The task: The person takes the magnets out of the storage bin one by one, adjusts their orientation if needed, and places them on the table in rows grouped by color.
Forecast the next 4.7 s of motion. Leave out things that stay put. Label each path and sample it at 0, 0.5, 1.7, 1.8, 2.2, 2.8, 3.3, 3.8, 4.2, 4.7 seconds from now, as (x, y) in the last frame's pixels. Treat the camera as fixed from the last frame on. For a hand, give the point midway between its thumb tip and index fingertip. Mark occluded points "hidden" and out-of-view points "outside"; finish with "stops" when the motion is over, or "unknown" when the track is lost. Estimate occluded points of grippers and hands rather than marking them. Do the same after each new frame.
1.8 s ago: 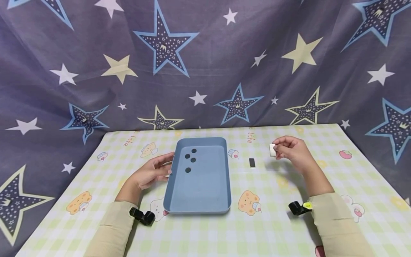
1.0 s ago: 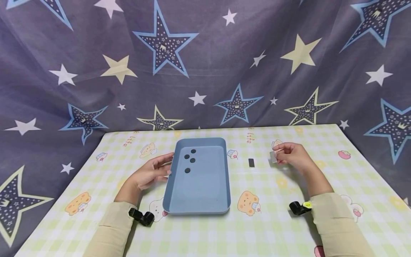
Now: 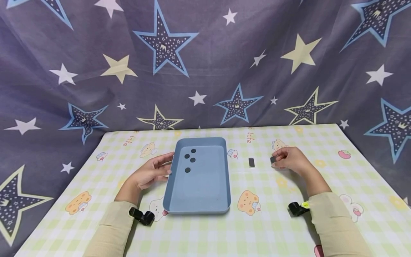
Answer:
right hand: (266, 160) (267, 161) (260, 152) (259, 152) (256, 150) (249, 149) (243, 152) (234, 155) (226, 156) (218, 149)

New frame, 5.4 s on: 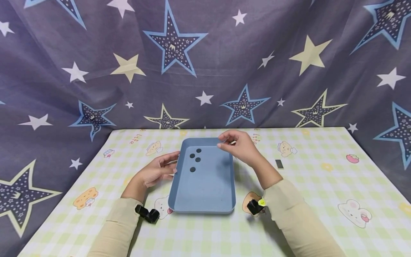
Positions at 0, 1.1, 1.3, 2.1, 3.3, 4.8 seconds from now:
right hand: (213, 142) (201, 140) (199, 142) (194, 153) (193, 162) (192, 155)

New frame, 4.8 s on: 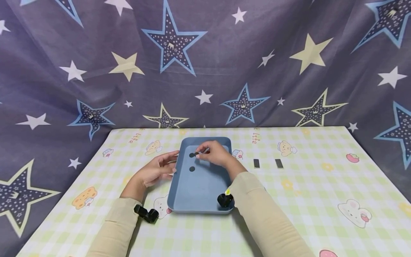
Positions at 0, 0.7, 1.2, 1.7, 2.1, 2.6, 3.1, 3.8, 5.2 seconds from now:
round black magnet: (197, 154) (198, 152) (202, 151) (211, 150) (216, 152) (226, 156) (230, 159) (237, 164) (248, 178)
right hand: (192, 155) (193, 153) (197, 151) (205, 150) (211, 152) (220, 156) (225, 159) (231, 164) (242, 179)

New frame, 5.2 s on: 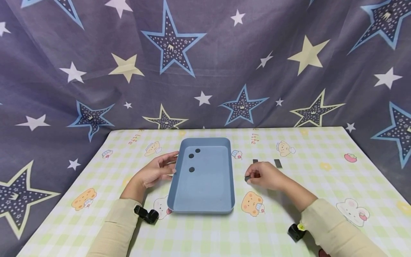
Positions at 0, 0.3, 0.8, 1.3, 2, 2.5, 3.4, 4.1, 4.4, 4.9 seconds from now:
right hand: (242, 179) (243, 180) (242, 179) (240, 174) (236, 165) (230, 162) (218, 157) (208, 156) (204, 156) (198, 156)

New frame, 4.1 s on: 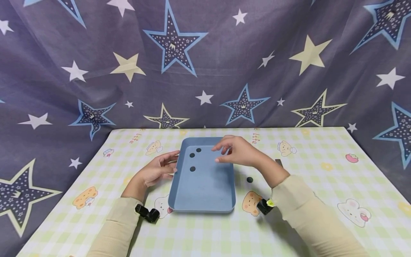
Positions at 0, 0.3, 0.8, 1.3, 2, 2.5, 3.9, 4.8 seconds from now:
right hand: (209, 156) (205, 156) (199, 155) (195, 154) (189, 157) (188, 164) (188, 169) (189, 168)

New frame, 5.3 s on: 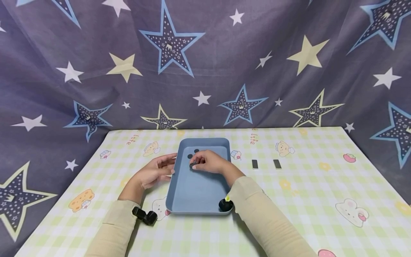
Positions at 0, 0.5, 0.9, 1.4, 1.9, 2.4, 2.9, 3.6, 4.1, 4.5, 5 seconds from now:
round black magnet: (191, 166) (191, 159) (192, 153) (190, 149) (194, 151) (200, 152) (209, 155) (221, 160) (230, 161) (235, 164) (242, 164)
right hand: (187, 166) (186, 158) (186, 154) (184, 149) (189, 151) (195, 153) (203, 155) (215, 161) (225, 162) (230, 164) (236, 165)

